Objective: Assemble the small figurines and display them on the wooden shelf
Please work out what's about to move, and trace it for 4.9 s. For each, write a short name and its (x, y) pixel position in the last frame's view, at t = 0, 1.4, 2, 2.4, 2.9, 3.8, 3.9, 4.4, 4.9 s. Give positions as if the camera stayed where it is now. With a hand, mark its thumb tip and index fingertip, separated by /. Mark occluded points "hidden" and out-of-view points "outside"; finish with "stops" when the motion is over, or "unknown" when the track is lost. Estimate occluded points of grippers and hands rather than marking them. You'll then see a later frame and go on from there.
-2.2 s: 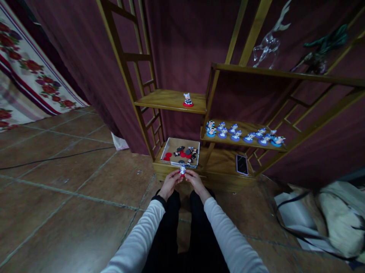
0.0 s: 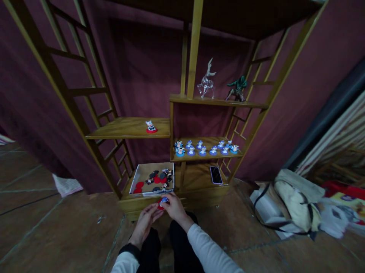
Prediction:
blue-haired figurine with red base: (163, 202) (211, 144) stops
left hand: (160, 207)/(159, 205) (158, 206)/(159, 202) (158, 206)/(158, 202) (158, 205)/(159, 202) (158, 205)/(158, 202) (146, 196)/(145, 196) (143, 191)/(143, 191) (147, 196)/(146, 196) (147, 199)/(145, 200)
right hand: (163, 204)/(161, 197) (211, 145)/(209, 143) (214, 141)/(214, 142) (217, 140)/(215, 140) (222, 136)/(218, 137) (164, 201)/(159, 204) (164, 198)/(160, 201) (149, 148)/(138, 149) (150, 128)/(147, 123)

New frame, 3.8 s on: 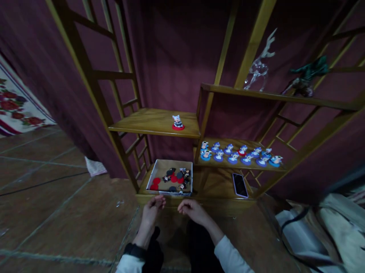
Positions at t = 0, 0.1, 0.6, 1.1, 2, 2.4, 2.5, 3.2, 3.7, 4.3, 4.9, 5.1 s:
white-haired figurine with red base: (178, 123) (178, 123) (178, 123) (177, 121) (187, 116) (184, 116) (181, 114) (175, 114) stops
left hand: (164, 198)/(163, 196) (161, 192)/(161, 190) (165, 197)/(164, 196) (164, 199)/(161, 199) (164, 198)/(162, 199) (163, 199)/(162, 200) (163, 199)/(163, 199) (164, 198)/(163, 199) (165, 198)/(164, 199) (167, 198)/(164, 199) (160, 186)/(160, 185) (159, 177)/(158, 175)
right hand: (183, 207)/(178, 210) (183, 204)/(178, 206) (179, 150)/(166, 149) (177, 122)/(173, 115) (186, 120)/(184, 117) (184, 117)/(181, 115) (182, 117)/(179, 114) (175, 117)/(172, 114) (176, 118)/(172, 113) (173, 114)/(173, 100) (185, 188)/(181, 186) (186, 180)/(183, 178)

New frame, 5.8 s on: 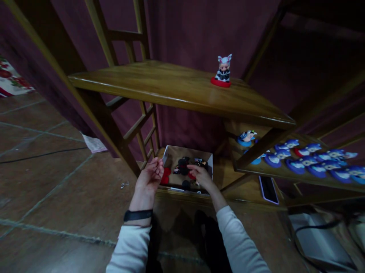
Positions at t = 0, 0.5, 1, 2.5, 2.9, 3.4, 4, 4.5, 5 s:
black-haired figurine: hidden hidden (189, 166) (206, 165) (207, 167) (203, 165) (200, 164) (198, 165) (195, 168)
round black base: hidden hidden hidden hidden (187, 172) (190, 165) (189, 167) stops
left hand: (158, 165)/(157, 159) (161, 164)/(160, 158) (157, 162)/(156, 158) (188, 176)/(189, 171) (187, 178)/(193, 174) (189, 166)/(188, 163) (190, 168)/(190, 168) (190, 168)/(190, 170) (191, 170)/(189, 172)
right hand: (194, 171)/(187, 166) (186, 177)/(179, 174) (185, 176)/(181, 169) (205, 165)/(205, 164) (206, 167)/(206, 164) (204, 165)/(203, 161) (198, 167)/(198, 160) (195, 169)/(194, 162) (196, 172)/(192, 164)

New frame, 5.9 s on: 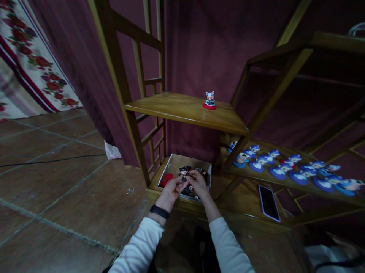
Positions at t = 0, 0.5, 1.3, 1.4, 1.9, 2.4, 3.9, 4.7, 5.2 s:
black-haired figurine: (184, 173) (189, 176) (184, 205) (184, 215) (190, 229) (187, 227) (187, 234) (186, 232) (186, 231)
round black base: (183, 180) (187, 180) (178, 208) (178, 219) (183, 228) (186, 235) (187, 244) stops
left hand: (184, 177)/(183, 176) (186, 178)/(185, 176) (181, 210)/(180, 203) (182, 221)/(181, 212) (184, 236)/(184, 228) (185, 234)/(184, 228) (187, 240)/(186, 231) (185, 240)/(183, 234) (185, 238)/(182, 231)
right hand: (188, 177)/(189, 174) (188, 178)/(188, 177) (194, 214)/(191, 202) (193, 227)/(190, 213) (190, 242)/(190, 227) (188, 241)/(188, 224) (190, 248)/(187, 236) (188, 248)/(187, 230) (188, 248)/(186, 231)

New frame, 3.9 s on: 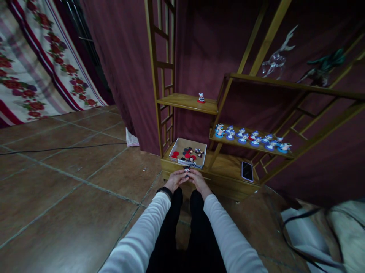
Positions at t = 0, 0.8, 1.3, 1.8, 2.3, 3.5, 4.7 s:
black-haired figurine: (187, 171) (186, 171) (186, 171) (185, 170) (188, 174) (185, 169) (178, 153)
round black base: (186, 175) (186, 175) (186, 177) (182, 173) (184, 173) (185, 175) (177, 157)
left hand: (187, 174)/(187, 171) (186, 174)/(184, 172) (186, 175)/(184, 172) (181, 171)/(180, 170) (184, 174)/(183, 172) (185, 171)/(184, 172) (185, 161)/(180, 155)

